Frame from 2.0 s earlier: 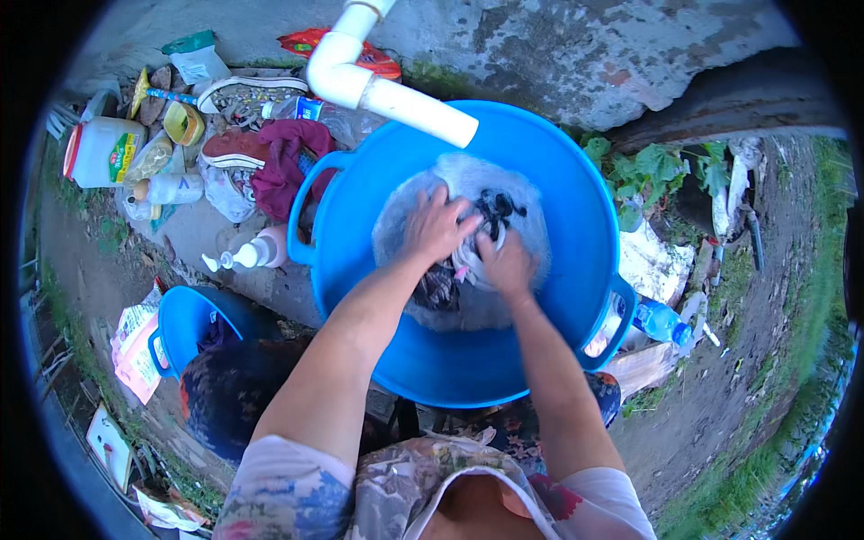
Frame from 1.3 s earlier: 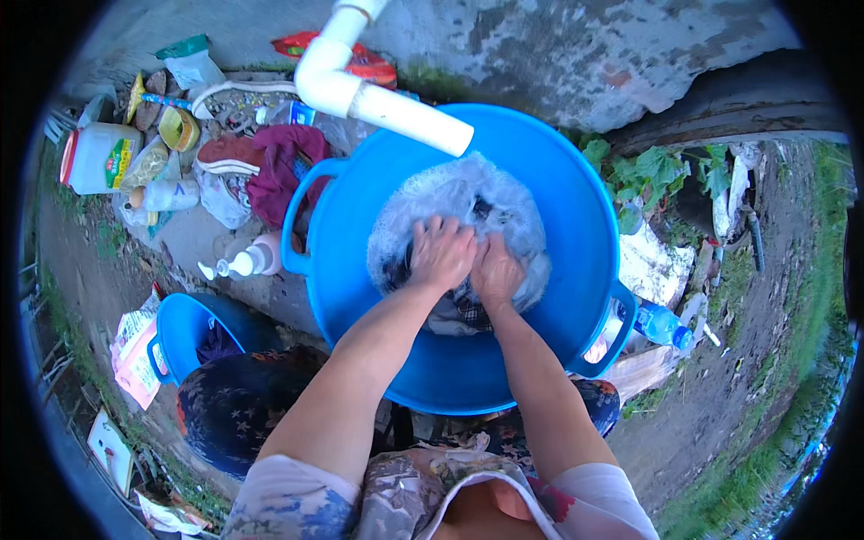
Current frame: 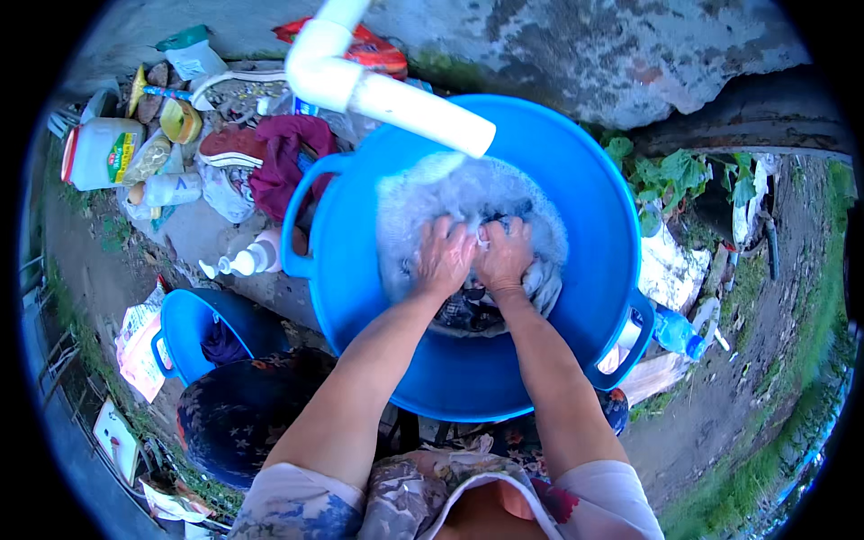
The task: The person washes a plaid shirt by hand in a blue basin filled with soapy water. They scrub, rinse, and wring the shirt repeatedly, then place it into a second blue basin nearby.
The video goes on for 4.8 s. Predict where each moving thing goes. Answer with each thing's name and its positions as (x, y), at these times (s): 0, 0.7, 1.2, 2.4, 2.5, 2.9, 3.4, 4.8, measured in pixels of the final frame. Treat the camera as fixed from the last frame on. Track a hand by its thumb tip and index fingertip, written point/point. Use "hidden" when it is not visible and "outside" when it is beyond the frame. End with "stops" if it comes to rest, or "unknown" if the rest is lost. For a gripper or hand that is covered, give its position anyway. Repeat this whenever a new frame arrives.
dark plaid shirt: (468, 300) (462, 273) (458, 312) (471, 272) (472, 273) (506, 268) (484, 271) (491, 264)
left hand: (471, 240)/(465, 230) (466, 217)/(462, 218) (466, 255)/(458, 238) (500, 280)/(501, 252) (482, 278)/(486, 255) (532, 232)/(529, 219) (496, 203)/(489, 197) (516, 203)/(508, 200)
right hand: (479, 234)/(487, 229) (485, 228)/(500, 223) (472, 268)/(483, 262) (510, 263)/(513, 257) (492, 275)/(500, 267) (551, 203)/(539, 211) (508, 209)/(511, 208) (536, 211)/(520, 213)

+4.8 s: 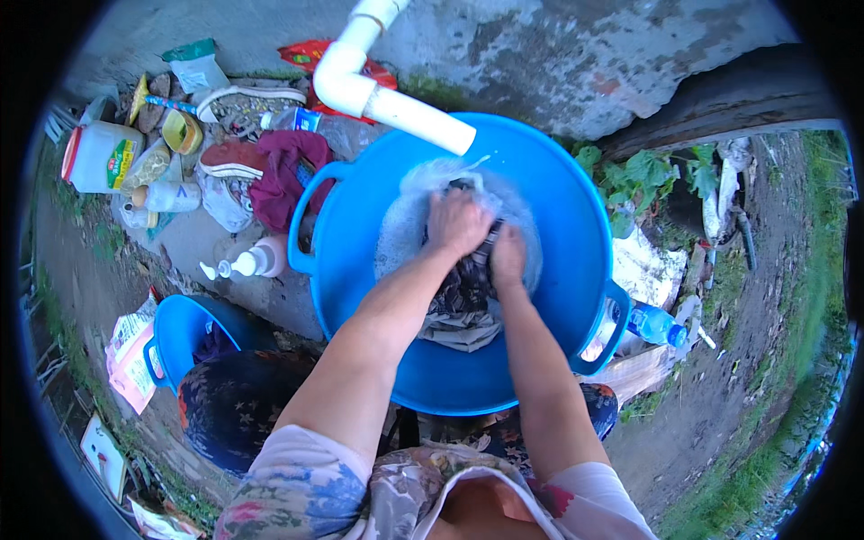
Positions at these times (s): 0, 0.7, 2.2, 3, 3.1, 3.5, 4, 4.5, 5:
dark plaid shirt: (468, 273) (474, 271) (534, 321) (563, 360) (565, 352) (555, 320) (500, 269) (536, 274) (516, 322)
left hand: (488, 214)/(481, 212) (488, 225)/(477, 226) (533, 312)/(557, 284) (521, 308)/(515, 265) (504, 373)/(498, 342) (514, 360)/(544, 272) (419, 182)/(409, 158) (394, 125)/(393, 117) (579, 231)/(565, 140)
right hand: (508, 221)/(493, 225) (509, 208)/(498, 215) (622, 303)/(615, 286) unknown

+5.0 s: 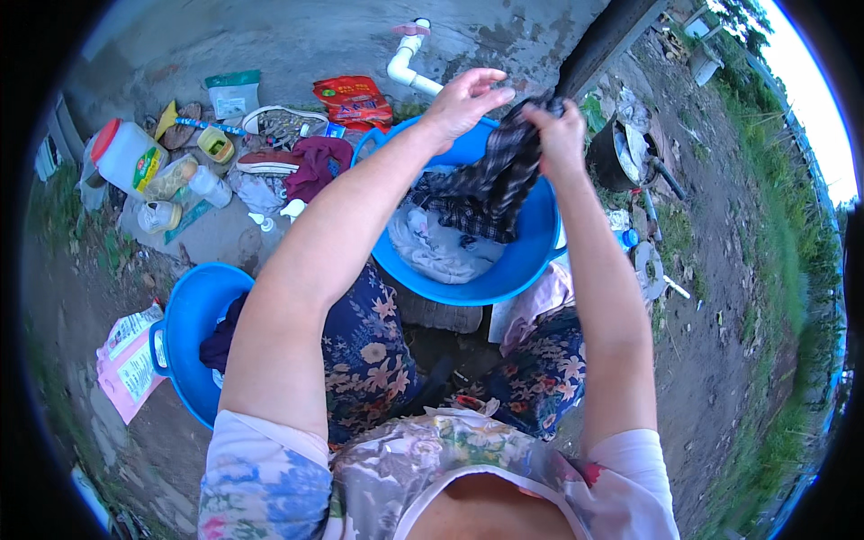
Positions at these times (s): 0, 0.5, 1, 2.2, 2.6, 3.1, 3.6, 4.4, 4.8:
dark plaid shirt: (497, 175) (525, 91) (482, 154) (485, 189) (497, 197) (468, 228) (470, 183) (455, 250) (448, 223)
left hand: (507, 100)/(496, 84) (512, 173)/(497, 104) (472, 122)/(471, 123) (511, 165)/(504, 148) (522, 160)/(525, 171) (512, 192)/(488, 172) (482, 128)/(477, 132) (430, 241)/(460, 243) (424, 213)/(446, 189)

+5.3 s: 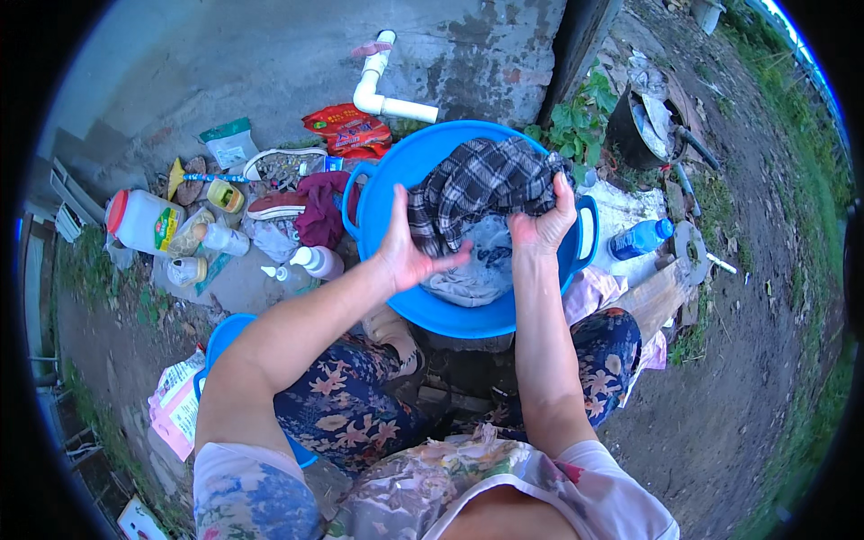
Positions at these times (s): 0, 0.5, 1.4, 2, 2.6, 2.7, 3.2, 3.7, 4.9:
dark plaid shirt: (479, 186) (526, 218) (500, 193) (500, 137) (515, 181) (517, 175) (560, 231) (548, 238) (238, 189)
left hand: (395, 178)/(446, 199) (514, 215)/(517, 194) (488, 168)/(488, 156) (402, 106)/(413, 102) (453, 139)/(457, 127) (455, 136)/(460, 115) (558, 322)/(559, 288) (546, 330)/(551, 320) (108, 138)/(114, 139)
right hand: (555, 174)/(550, 160) (500, 186)/(484, 176) (508, 156)/(507, 149) (585, 145)/(590, 129) (586, 178)/(548, 163) (589, 179)/(552, 161) (532, 195)/(528, 188) (469, 220)/(485, 192) (516, 293)/(516, 277)

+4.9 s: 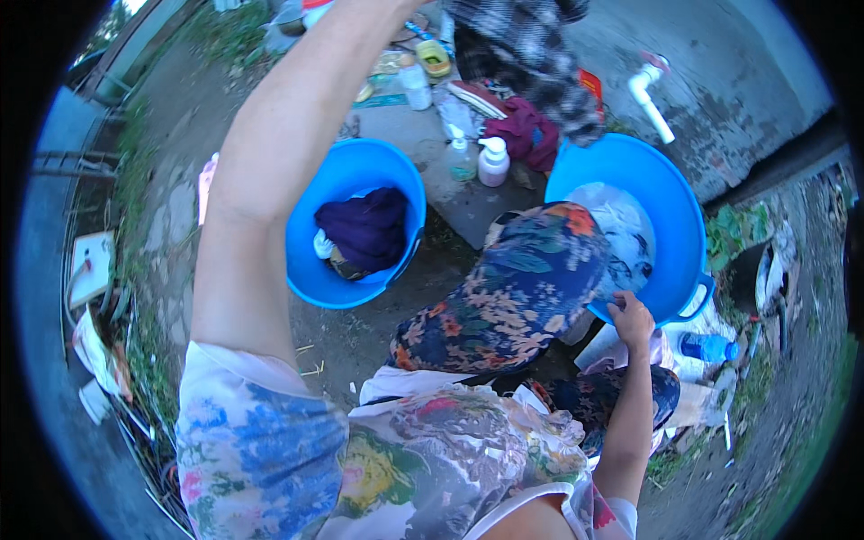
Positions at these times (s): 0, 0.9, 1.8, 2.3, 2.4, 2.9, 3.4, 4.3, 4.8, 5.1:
dark plaid shirt: (524, 54) (372, 208) stops
small black cloth: hidden (614, 264) (596, 225) (614, 248) (603, 241) (627, 257) (614, 259) (619, 264) (622, 267) (604, 238)
left hand: outside (570, 248)/(560, 242) (606, 225)/(609, 237) (614, 235)/(618, 245) (611, 231)/(615, 241) (626, 239)/(629, 250) (617, 243)/(621, 255) (656, 240)/(656, 245) (609, 228)/(608, 246) (607, 232)/(617, 235)
right hand: (609, 306)/(615, 296) (600, 270)/(621, 270) (601, 236)/(605, 242) (626, 234)/(627, 233) (620, 233)/(620, 233) (632, 242)/(636, 239) (627, 248)/(633, 245) (668, 236)/(643, 227) (639, 250)/(635, 255) (612, 230)/(614, 230)

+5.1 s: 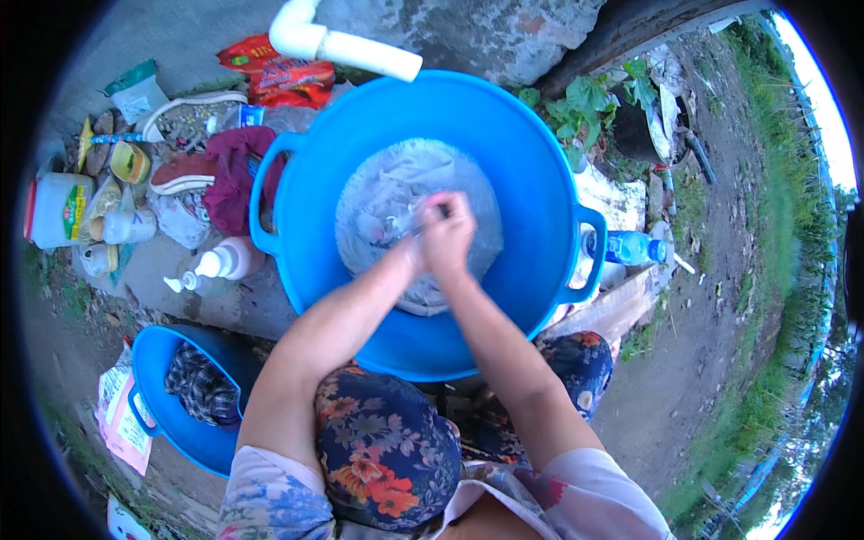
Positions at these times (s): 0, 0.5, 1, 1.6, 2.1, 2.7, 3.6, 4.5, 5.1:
small black cloth: (435, 216) (450, 226) (443, 197) (424, 215) (464, 230) hidden hidden (463, 218) (432, 217)
left hand: (435, 200)/(450, 197) (447, 200)/(450, 206) (450, 198)/(462, 198) (438, 210)/(444, 207) (452, 207)/(462, 209) (444, 203)/(457, 205) (491, 198)/(496, 207) (447, 211)/(455, 213) (426, 195)/(442, 206)
right hand: (436, 210)/(439, 209) (453, 212)/(461, 197) (456, 199)/(454, 190) (434, 221)/(444, 208) (471, 198)/(475, 189) (443, 204)/(444, 192) (505, 182)/(464, 190) (453, 201)/(456, 194) (423, 216)/(424, 210)

